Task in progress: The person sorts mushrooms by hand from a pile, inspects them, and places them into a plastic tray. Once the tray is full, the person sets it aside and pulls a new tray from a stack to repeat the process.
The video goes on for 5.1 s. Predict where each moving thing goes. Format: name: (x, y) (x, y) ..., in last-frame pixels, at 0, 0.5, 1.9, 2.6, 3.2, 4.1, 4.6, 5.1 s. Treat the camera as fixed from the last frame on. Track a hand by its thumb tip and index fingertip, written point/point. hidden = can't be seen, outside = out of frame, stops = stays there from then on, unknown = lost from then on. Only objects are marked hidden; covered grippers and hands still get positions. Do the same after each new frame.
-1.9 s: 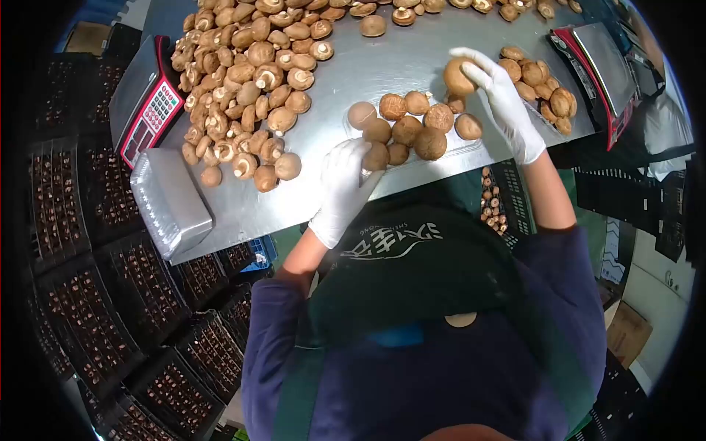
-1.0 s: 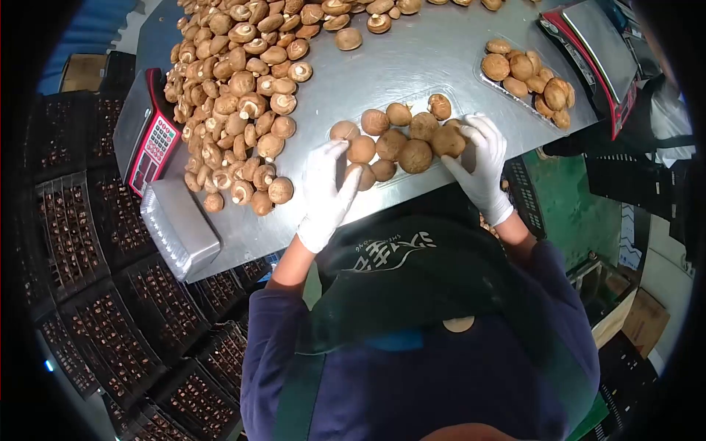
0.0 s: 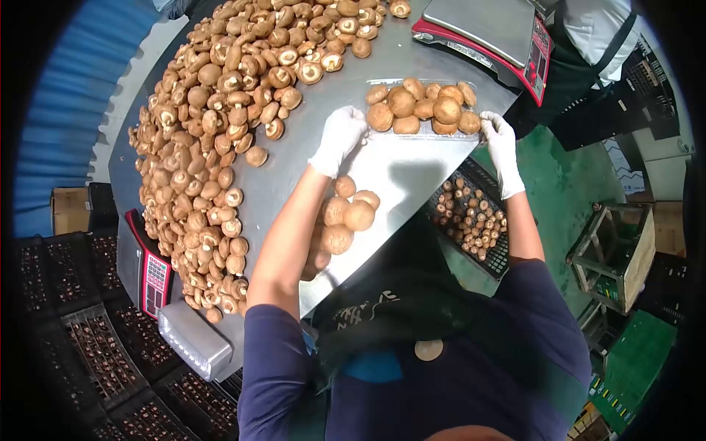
clear plastic tray of mushrooms: (421, 109) (469, 26) (491, 17) stops
clear plastic tray: hidden hidden hidden hidden hidden hidden (178, 341) (156, 329)
speckled orange-brown mushroom: (447, 110) (501, 27) (552, 13) outside (318, 198) (253, 190) (241, 169) (380, 144)
brown mushroom: hidden hidden hidden hidden hidden hidden (238, 216) (381, 178)
left hand: (362, 125)/(364, 124) (406, 29)/(407, 33) (205, 230)/(201, 217) (217, 235)/(214, 222) (301, 187)/(318, 172) (188, 339)/(188, 338) (187, 339)/(187, 338) (181, 340)/(180, 344)
right hand: (481, 120)/(479, 115) (531, 49)/(525, 45) outside outside (325, 213)/(305, 177) (261, 205)/(249, 174) (238, 178)/(243, 161) (379, 138)/(371, 140)

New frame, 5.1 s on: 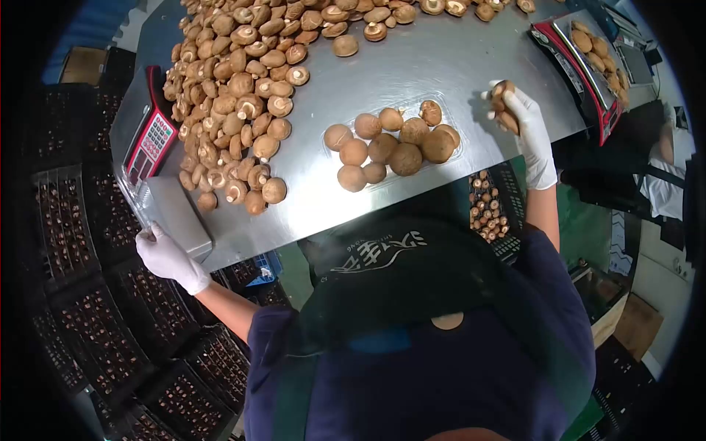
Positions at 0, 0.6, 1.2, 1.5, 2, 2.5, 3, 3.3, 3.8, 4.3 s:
clear plastic tray of mushrooms: (392, 144) (419, 130) (526, 91) stops
clear plastic tray: (136, 198) (350, 114) (375, 128) (376, 133) (362, 125) stops
large brown mushroom: (437, 146) (465, 137) hidden hidden hidden hidden hidden hidden hidden hidden
speckled orange-brown mushroom: (503, 94) (490, 116) (489, 100) (349, 136) (336, 121) stops
brown mushroom: (507, 119) hidden hidden hidden (358, 102) (358, 102) (358, 102) (358, 102) (360, 118) hidden
small brown mushroom: hidden hidden hidden (340, 45) (296, 76) (304, 124) stops
small brown mushroom: hidden hidden hidden hidden (331, 42) (336, 83) (355, 101) stops
brown mushroom: hidden hidden hidden hidden (237, 85) (237, 85) (236, 78) (249, 86) (295, 111) (323, 131)
left hand: (161, 220)/(158, 226) (350, 152)/(344, 150) (374, 178)/(371, 164) (336, 165)/(319, 136) (288, 90)/(279, 84) (296, 122)/(284, 105) (249, 84)/(224, 76) (254, 98)/(242, 86) (292, 124)/(289, 109) (331, 142)/(309, 111)
right hand: (503, 88)/(488, 87) (487, 131)/(486, 108) (482, 114)/(482, 90) (358, 151)/(343, 120) (315, 82)/(304, 64) (338, 84)/(328, 76) (337, 86)/(328, 73) (296, 62)/(295, 45) (382, 125)/(366, 102) (351, 131)/(340, 114)

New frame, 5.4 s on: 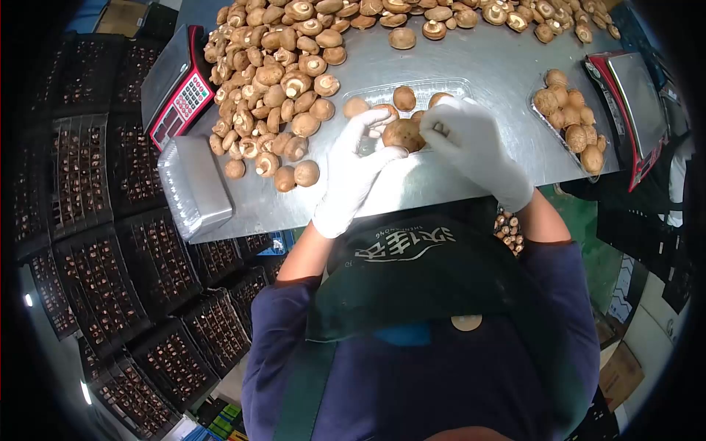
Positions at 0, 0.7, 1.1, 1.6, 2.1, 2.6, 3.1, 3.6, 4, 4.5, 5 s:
brown mushroom: (403, 136) (373, 131) stops
flat brown mushroom: (402, 39) (402, 39) (411, 35) (461, 93) (458, 109) stops
brown mushroom: (434, 30) (434, 30) (439, 29) (526, 226) hidden hidden hidden hidden hidden hidden hidden
brown mushroom: hidden hidden hidden hidden hidden (490, 44) (469, 134) stops
brown mushroom: hidden hidden hidden hidden hidden (404, 12) (408, 97) (424, 108) (428, 99) stops
brown mushroom: hidden hidden hidden hidden hidden (470, 24) (470, 24) (465, 25) (478, 59) (401, 105) (403, 113)
large brown mushroom: hidden hidden hidden hidden hidden hidden hidden hidden (401, 19) (360, 105) (350, 107)
left hand: (404, 154)/(389, 115) (378, 119)/(369, 99) (415, 38)/(407, 22) (463, 91)/(464, 76) (463, 96)/(455, 87) (415, 14)/outside (403, 69)/(409, 81) (429, 74)/(419, 73) (404, 29)/(399, 15) (374, 125)/(356, 84) (335, 113)/(359, 102)
right hand: (428, 135)/(430, 130) (494, 86)/(485, 77) (444, 40)/(449, 26) (531, 178)/(531, 165) (463, 30)/(475, 8) (497, 45)/(482, 35) (470, 144)/(471, 119) (462, 30)/(472, 17) (476, 66)/(475, 51) (409, 125)/(396, 102) (416, 116)/(406, 95)

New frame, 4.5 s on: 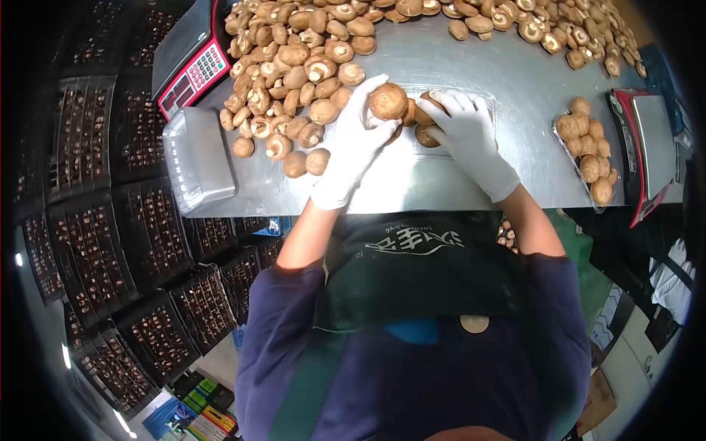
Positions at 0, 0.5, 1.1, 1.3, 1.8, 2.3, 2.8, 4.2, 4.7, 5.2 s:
clear plastic tray: (425, 123) (425, 123) (425, 123) (425, 123) (425, 123) (425, 123) (432, 121) (459, 128) stops
brown mushroom: (428, 108) (431, 117) (433, 122) (433, 121) (514, 256) hidden hidden hidden hidden hidden
large brown mushroom: (387, 101) (378, 100) (409, 142) (408, 141) (423, 148) stops
large brown mushroom: hidden hidden (293, 57) (293, 57) (288, 57) (431, 112) (457, 130) stops
left hand: (400, 125)/(388, 80) (362, 107)/(388, 99) (414, 156)/(403, 128) (415, 159)/(400, 126) (336, 76)/(311, 55) (435, 132)/(425, 96) (375, 115)/(362, 95) (517, 163)/(529, 138) outside (470, 25)/(468, 24)
right hand: (432, 128)/(423, 104) (443, 122)/(437, 99) (479, 135)/(480, 114) (443, 134)/(443, 102) (511, 241)/(512, 211) (500, 138)/(505, 122) (507, 135)/(506, 126) (522, 187)/(535, 148) (558, 186)/(563, 177) (561, 162)/(564, 154)

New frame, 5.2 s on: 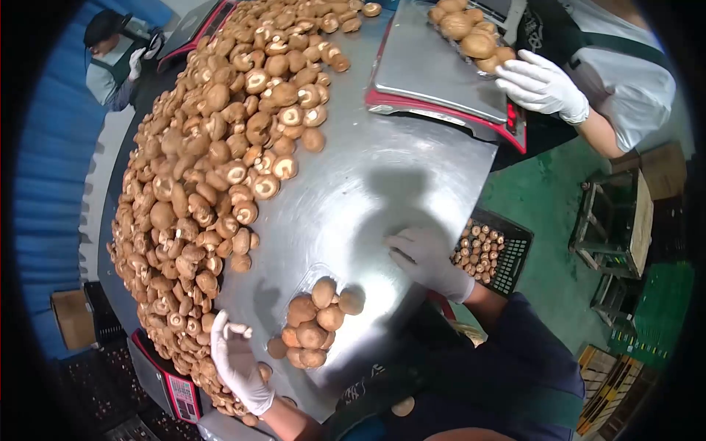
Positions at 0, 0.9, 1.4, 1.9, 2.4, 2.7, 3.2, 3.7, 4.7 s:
large brown mushroom: hidden hidden hidden hidden hidden hidden hidden (247, 179) (300, 289)
left hand: (216, 340)/(221, 313) (243, 341)/(239, 325) (273, 259)/(233, 221) (279, 264)/(230, 224) (112, 289)/(105, 277) (87, 342)/(82, 330) (203, 367)/(191, 353) (225, 308)/(206, 274) unknown
right hand: (392, 254)/(387, 245) (292, 71)/(304, 65) (257, 138)/(260, 121) (236, 182)/(238, 157) (271, 196)/(264, 158) (276, 135)/(270, 121) (282, 63)/(295, 59) (262, 167)/(255, 178) (305, 304)/(298, 269)

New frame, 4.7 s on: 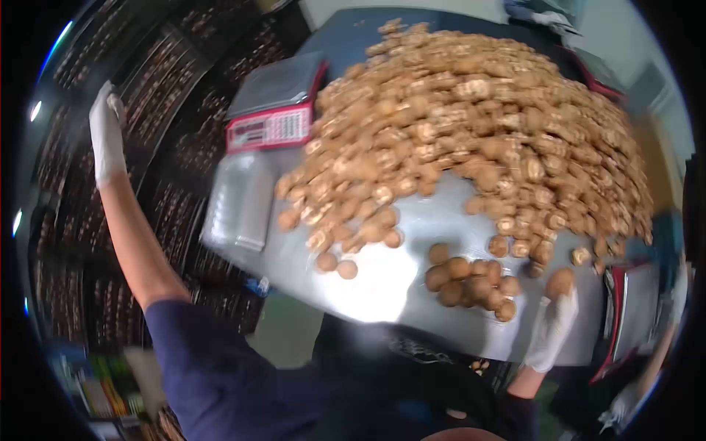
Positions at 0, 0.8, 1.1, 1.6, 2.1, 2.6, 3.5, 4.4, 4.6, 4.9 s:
clear plastic tray: (472, 283) (472, 283) (472, 283) (472, 283) (491, 297) (629, 311) (640, 314) stops
speckled orange-brown mushroom: (462, 268) (462, 268) (462, 268) (462, 268) (477, 284) hidden hidden hidden hidden hidden
small brown mushroom: (439, 254) (439, 254) (439, 254) (439, 254) (454, 268) hidden hidden hidden hidden hidden
brown mushroom: (441, 277) (441, 277) (441, 277) (441, 277) (451, 293) hidden hidden hidden hidden hidden
brown mushroom: (496, 272) (496, 272) (496, 272) (496, 272) (510, 286) hidden hidden hidden hidden hidden
large brown mushroom: (454, 294) (454, 294) (454, 294) (454, 294) (462, 307) hidden hidden hidden hidden hidden
large brown mushroom: (477, 289) (477, 289) (477, 289) (477, 289) (491, 301) hidden hidden hidden hidden hidden
large brown mushroom: (559, 283) (548, 334) (548, 334) hidden hidden hidden hidden hidden hidden hidden
large brown mushroom: hidden hidden hidden hidden hidden hidden (382, 229) (477, 267) (515, 158) (500, 151)
left hand: (108, 71)/(117, 72) (560, 328)/(555, 345) (556, 316)/(555, 336) (407, 264)/(408, 272) (432, 289)/(429, 291) (607, 306)/(601, 309) (399, 198)/(407, 194) (476, 253)/(493, 250) (333, 201)/(323, 178) (243, 217)/(239, 208)
right hand: (566, 295)/(562, 275) (557, 338)/(549, 334) (558, 376)/(555, 383) (533, 335)/(534, 329) (535, 310)/(528, 311) (650, 319)/(649, 315) (594, 276)/(593, 266) (476, 277)/(490, 249) (515, 163)/(512, 145) (514, 160)/(497, 150)

